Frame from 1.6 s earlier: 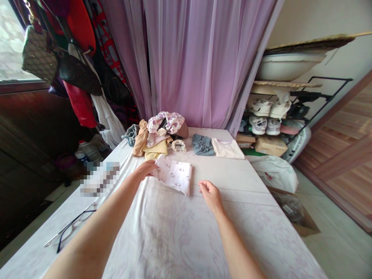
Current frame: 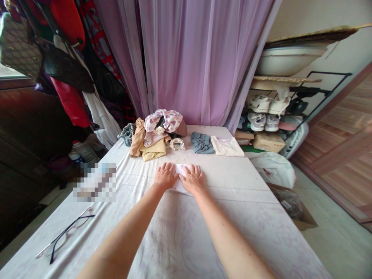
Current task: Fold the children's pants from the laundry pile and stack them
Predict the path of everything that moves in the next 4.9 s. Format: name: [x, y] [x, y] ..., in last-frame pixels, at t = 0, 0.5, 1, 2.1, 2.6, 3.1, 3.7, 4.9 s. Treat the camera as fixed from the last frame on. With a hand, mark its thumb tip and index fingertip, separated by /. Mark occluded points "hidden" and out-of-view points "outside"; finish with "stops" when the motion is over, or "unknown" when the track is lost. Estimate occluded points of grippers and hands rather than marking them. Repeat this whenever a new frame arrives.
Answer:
pale pink printed children's pants: [181, 176] [180, 176] [178, 175] [193, 179] [207, 154] [204, 146] [202, 140] [203, 142]
left hand: [178, 174]/[175, 167] [175, 178]/[171, 166] [164, 172]/[161, 171] [189, 170]/[191, 172] [158, 173]/[160, 169] [156, 173]/[156, 168] stops
right hand: [180, 175]/[184, 167] [179, 183]/[181, 173] [181, 185]/[180, 179] [187, 164]/[185, 169] [216, 150]/[217, 148] unknown

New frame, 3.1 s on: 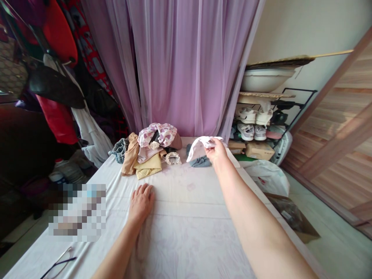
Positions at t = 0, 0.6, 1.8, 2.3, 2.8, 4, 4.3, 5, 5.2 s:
pale pink printed children's pants: [201, 160] [198, 153] stops
left hand: [152, 193]/[151, 187] [151, 194]/[151, 188] [152, 194]/[152, 187] [152, 194]/[153, 187] [152, 194]/[152, 187] [152, 194]/[152, 187] [152, 194]/[152, 188] [152, 194]/[153, 187] [150, 182]/[149, 177]

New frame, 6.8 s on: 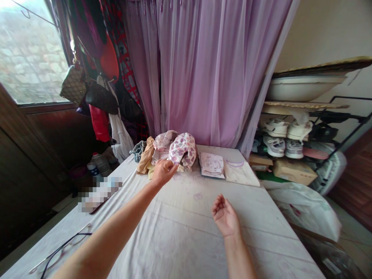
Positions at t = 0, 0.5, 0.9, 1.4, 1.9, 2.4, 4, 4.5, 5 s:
heart-print children's shorts: [182, 150] [181, 169] [176, 206] [177, 207] [200, 217] [214, 225] [195, 206] stops
dark gray pants with cream ruffled cuffs: [169, 143] [169, 143] [169, 143] [169, 143] [169, 143] [169, 143] [179, 147] [172, 141] [175, 148]
left hand: [176, 165]/[171, 172] [163, 196]/[163, 198] [164, 183]/[163, 182] [177, 186]/[177, 183] [186, 188]/[191, 182] [190, 193]/[183, 188] [179, 157]/[172, 146] [161, 124]/[157, 122] [167, 160]/[163, 155]
right hand: [221, 200]/[221, 197] [221, 199]/[221, 197] [221, 199]/[221, 197] [218, 197]/[214, 195] [221, 204]/[221, 194] [241, 204]/[238, 200] [229, 203]/[228, 198] stops

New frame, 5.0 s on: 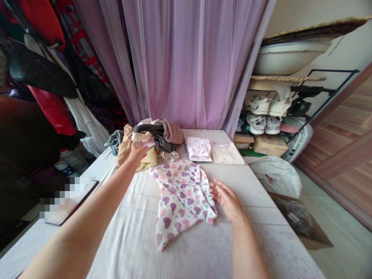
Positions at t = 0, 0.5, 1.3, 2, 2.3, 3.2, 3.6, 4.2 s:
heart-print children's shorts: [183, 195] [181, 196] [186, 193] [186, 199] [186, 208] [187, 212] [189, 210] [190, 209]
left hand: [149, 150]/[144, 145] [158, 175]/[158, 175] [157, 183]/[155, 180] [165, 201]/[163, 191] [164, 214]/[163, 207] [156, 210]/[158, 197] [158, 206]/[157, 195] [163, 200]/[160, 201]
right hand: [217, 186]/[214, 181] [200, 178]/[200, 181] [214, 187]/[214, 184] [224, 204]/[226, 195] [225, 220]/[220, 208] [214, 184]/[215, 185] [223, 181]/[222, 176] [221, 192]/[226, 186]

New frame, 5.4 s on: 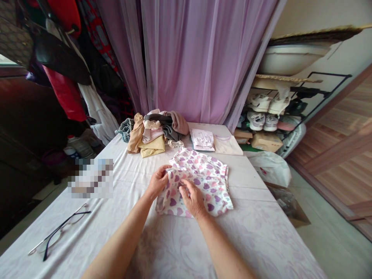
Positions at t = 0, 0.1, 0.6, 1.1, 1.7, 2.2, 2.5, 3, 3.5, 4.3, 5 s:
left hand: [174, 172]/[172, 169] [171, 170]/[170, 170] [167, 169]/[166, 168] [170, 174]/[171, 176] [169, 172]/[170, 176] [172, 174]/[173, 176] [171, 175]/[172, 181] [173, 178]/[174, 179] [163, 188]/[169, 187] [173, 174]/[175, 174] [172, 172]/[172, 175]
right hand: [181, 187]/[178, 181] [181, 188]/[177, 181] [181, 181]/[176, 178] [171, 173]/[170, 170] [173, 175]/[169, 175] [175, 175]/[169, 174] [176, 173]/[172, 168] [176, 172]/[173, 171] [181, 170]/[179, 170] [176, 172]/[176, 170] [178, 163]/[173, 158]

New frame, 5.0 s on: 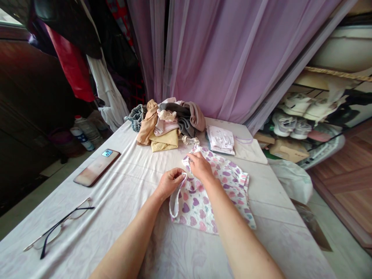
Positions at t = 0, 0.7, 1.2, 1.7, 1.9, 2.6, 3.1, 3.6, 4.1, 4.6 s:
right hand: [191, 162]/[186, 156] [188, 172]/[183, 171] [188, 168]/[185, 165] [188, 170]/[183, 170] [188, 171]/[183, 171] [190, 172]/[186, 174] [187, 170]/[185, 170] [189, 173]/[186, 172] stops

